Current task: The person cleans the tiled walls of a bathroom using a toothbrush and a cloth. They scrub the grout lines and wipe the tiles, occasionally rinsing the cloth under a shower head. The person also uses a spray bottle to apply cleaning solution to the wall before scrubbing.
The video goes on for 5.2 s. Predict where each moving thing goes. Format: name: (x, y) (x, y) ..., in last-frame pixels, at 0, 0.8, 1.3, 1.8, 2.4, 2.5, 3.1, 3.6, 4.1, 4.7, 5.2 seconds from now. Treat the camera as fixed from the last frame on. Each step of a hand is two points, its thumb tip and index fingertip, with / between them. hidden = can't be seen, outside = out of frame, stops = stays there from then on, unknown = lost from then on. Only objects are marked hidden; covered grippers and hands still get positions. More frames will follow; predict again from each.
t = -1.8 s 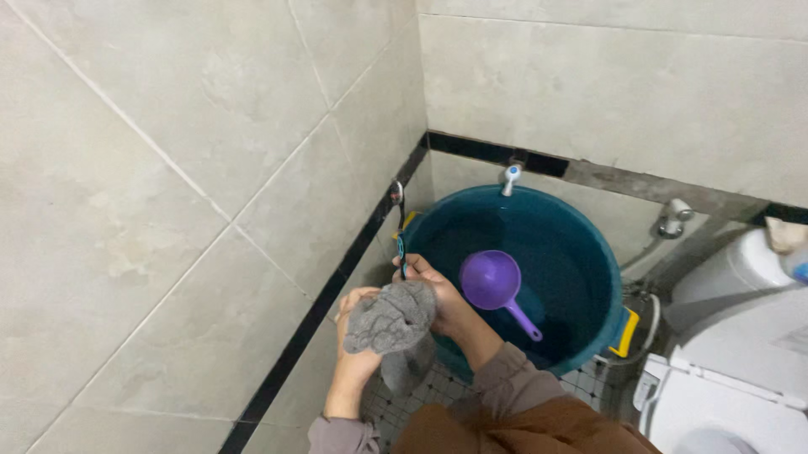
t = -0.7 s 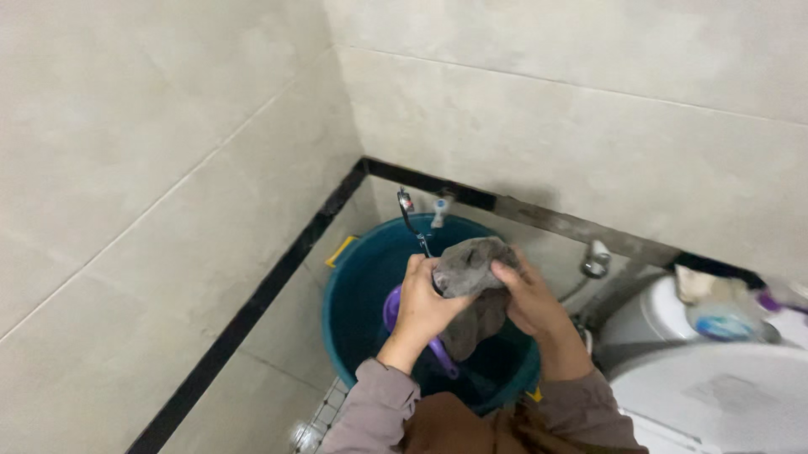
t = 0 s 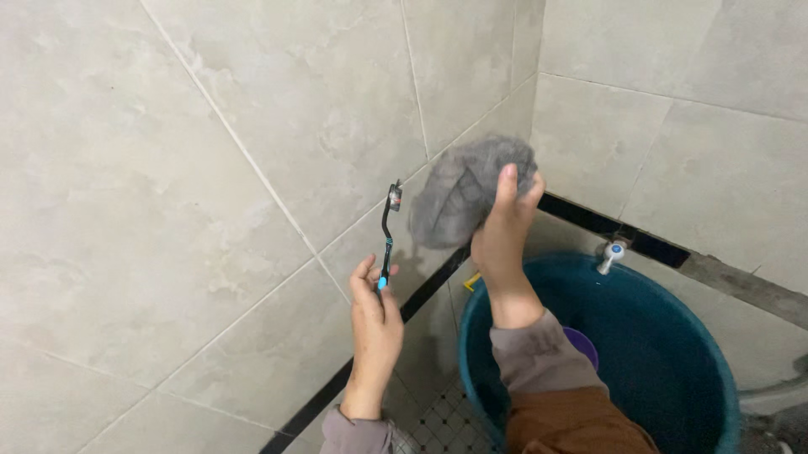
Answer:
black and blue toothbrush: (388, 245) (374, 211) (392, 197) (398, 197) (401, 211) (400, 212) (399, 228) (421, 242) (420, 249) (406, 258) (337, 297)
gray cloth: (465, 192) (496, 117) outside (487, 170) (497, 145) (496, 179) (466, 217) (479, 250) (479, 95) (459, 267) (391, 178)
left hand: (382, 287)/(371, 258) (379, 248)/(367, 225) (399, 231)/(387, 212) (403, 226)/(393, 208) (405, 241)/(395, 224) (404, 242)/(393, 224) (401, 255)/(391, 240) (416, 268)/(413, 251) (417, 270)/(409, 257) (408, 285)/(398, 271) (364, 328)/(342, 312)
right hand: (512, 173)/(522, 161) (490, 107)/(509, 111) outside (481, 158)/(500, 171) (487, 136)/(510, 142) (495, 164)/(504, 169) (457, 215)/(478, 214) (490, 225)/(493, 238) (461, 116)/(483, 93) (475, 240)/(481, 254) (355, 196)/(383, 174)

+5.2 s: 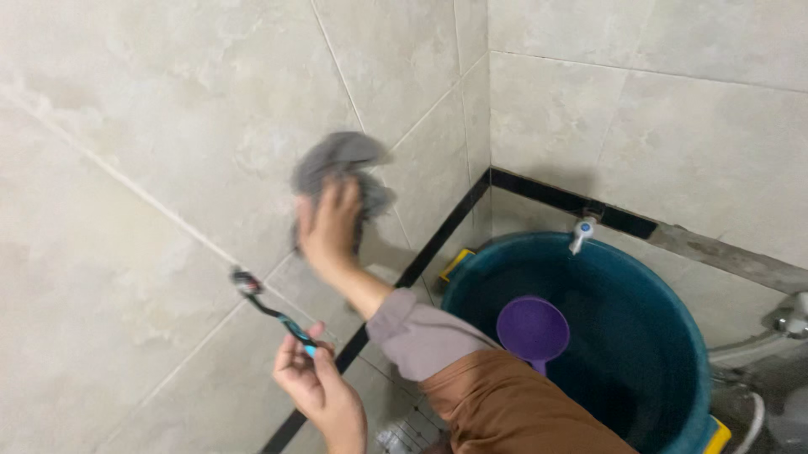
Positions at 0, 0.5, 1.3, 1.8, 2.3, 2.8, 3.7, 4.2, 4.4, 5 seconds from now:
black and blue toothbrush: (287, 322) (235, 422) outside outside outside hidden hidden hidden hidden hidden
gray cloth: (341, 180) (363, 403) outside outside outside outside hidden hidden hidden hidden
left hand: (320, 352)/(293, 338) (273, 448)/(251, 427) outside outside outside unknown
right hand: (302, 204)/(331, 177) (360, 357)/(340, 371) outside outside outside outside unknown

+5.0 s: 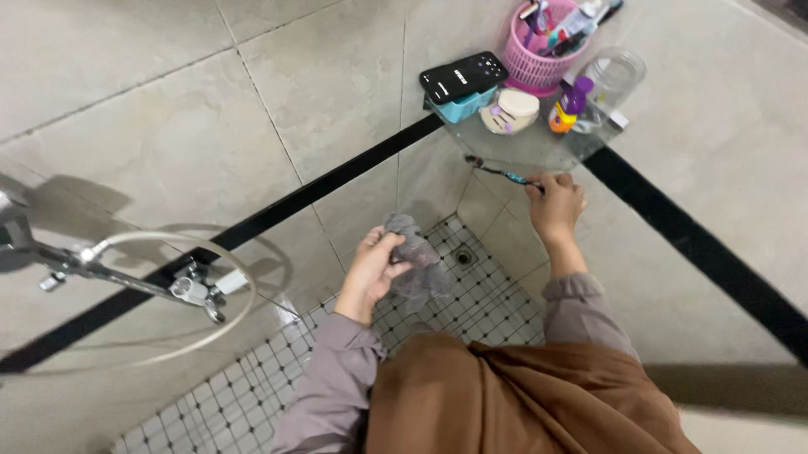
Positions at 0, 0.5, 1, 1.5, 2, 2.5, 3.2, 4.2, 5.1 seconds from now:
black and blue toothbrush: (511, 177) (528, 151) (528, 151) hidden hidden hidden hidden hidden hidden
gray cloth: (417, 261) (378, 217) (263, 323) (231, 328) (234, 316) (239, 331) (253, 325) (248, 328) (240, 344)
white faucet knob: (231, 281) (231, 281) (231, 281) (186, 264) (139, 280) stops
left hand: (398, 236)/(400, 227) (351, 204)/(347, 204) (221, 316)/(224, 313) (226, 326)/(221, 325) (227, 315)/(225, 310) (213, 338)/(215, 330) (242, 328)/(246, 318) (226, 324)/(219, 325) (223, 372)/(216, 372)
right hand: (529, 189)/(530, 182) (480, 137)/(483, 121) (240, 281)/(226, 279) (183, 289)/(170, 267) (241, 306)/(233, 300) (229, 308)/(226, 302) (253, 319)/(248, 308) (247, 312)/(244, 316) (243, 309)/(238, 310)

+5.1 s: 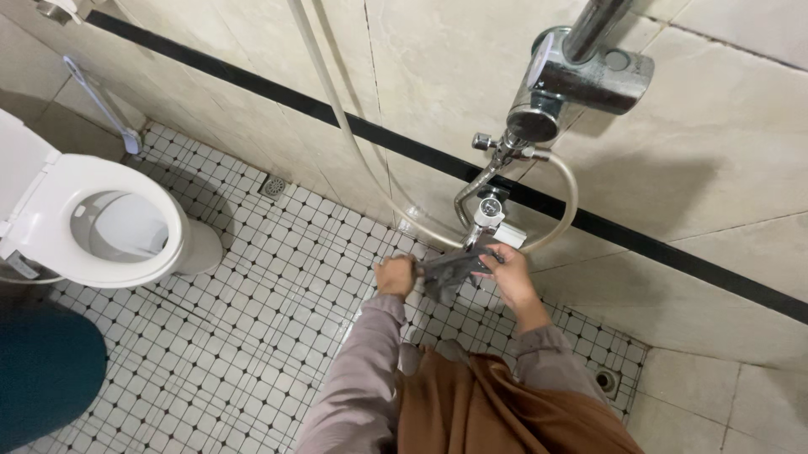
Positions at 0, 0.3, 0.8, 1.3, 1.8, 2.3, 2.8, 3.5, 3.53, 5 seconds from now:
gray cloth: (451, 270) (473, 254) (451, 265) (455, 262) (465, 264) (487, 279) (448, 263) (452, 261) (452, 261) (443, 257)
left hand: (422, 268)/(418, 261) (467, 247)/(468, 239) (435, 267)/(439, 258) (431, 267)/(433, 259) (453, 271)/(452, 252) (471, 282)/(463, 259) (463, 289)/(459, 253) (439, 271)/(442, 274) (439, 270)/(442, 273) (466, 271)/(461, 260)
right hand: (483, 256)/(478, 252) (475, 260)/(475, 246) (464, 257)/(464, 256) (467, 251)/(466, 250) (483, 253)/(479, 250) (515, 264)/(505, 265) (455, 289)/(461, 266) (463, 268)/(471, 253) (463, 267)/(470, 252) (427, 245)/(431, 235)

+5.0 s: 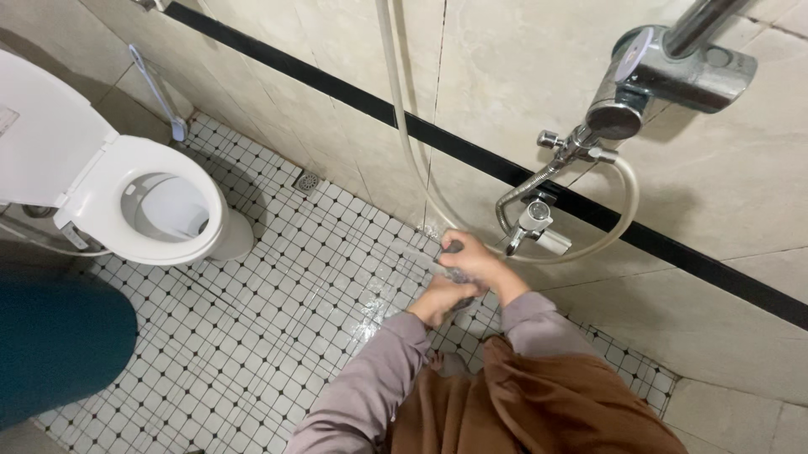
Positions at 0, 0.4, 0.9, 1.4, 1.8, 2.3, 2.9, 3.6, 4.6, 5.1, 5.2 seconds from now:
black and blue toothbrush: hidden hidden hidden hidden outside outside outside (605, 345) (218, 400) (88, 436) (67, 451)
gray cloth: (457, 274) (447, 277) (440, 269) (507, 282) (677, 346) (681, 353) (699, 291) (523, 275) (226, 411) outside outside
white faucet knob: (553, 242) (553, 242) (535, 215) (574, 203) (574, 203) (574, 203) (574, 203) (574, 203) hidden hidden hidden
left hand: (481, 289)/(475, 277) (478, 284)/(448, 271) (465, 284)/(456, 298) (510, 278)/(529, 288) (700, 382)/(690, 376) (680, 379)/(666, 345) (725, 315)/(689, 321) (548, 309)/(525, 266) (253, 453)/(203, 421) outside outside
right hand: (441, 260)/(445, 251) (442, 258)/(452, 260) (495, 201)/(515, 194) (529, 250)/(504, 245) (665, 305)/(675, 307) (696, 343)/(706, 347) outside (550, 270)/(549, 277) (237, 400)/(226, 377) (121, 422)/(123, 423) (97, 436)/(98, 441)

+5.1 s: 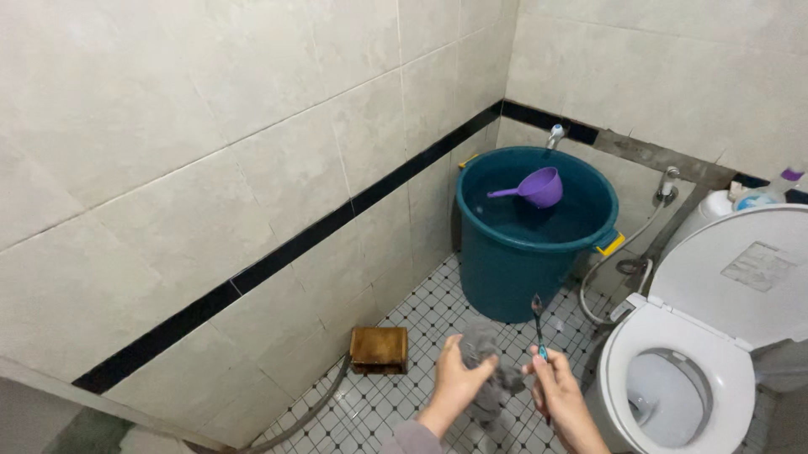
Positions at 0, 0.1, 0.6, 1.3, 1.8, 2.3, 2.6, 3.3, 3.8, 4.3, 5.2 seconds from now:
black and blue toothbrush: (542, 347) (534, 335) (518, 217) (656, 151) (639, 135) (526, 130) (459, 153) (429, 158) (432, 158) (439, 156) (446, 145)
gray cloth: (487, 370) (475, 360) (483, 268) (623, 216) (617, 196) (534, 184) (479, 202) (456, 204) (461, 202) (466, 199) (475, 191)
spray bottle with purple nozzle: (766, 194) (766, 194) (766, 194) (766, 194) (690, 161) (619, 131) (501, 161) (466, 143) (472, 171) (482, 162) (498, 117)
left hand: (495, 357)/(476, 336) (481, 341)/(456, 314) (484, 238)/(492, 241) (639, 190)/(636, 204) (629, 166)/(628, 181) (528, 156)/(534, 164) (467, 173)/(474, 182) (439, 180)/(446, 189) (441, 181)/(449, 188) (448, 178)/(455, 186) (456, 166)/(463, 176)
right hand: (539, 361)/(533, 359) (532, 346)/(524, 344) (517, 231)/(514, 228) (725, 179)/(746, 175) unknown

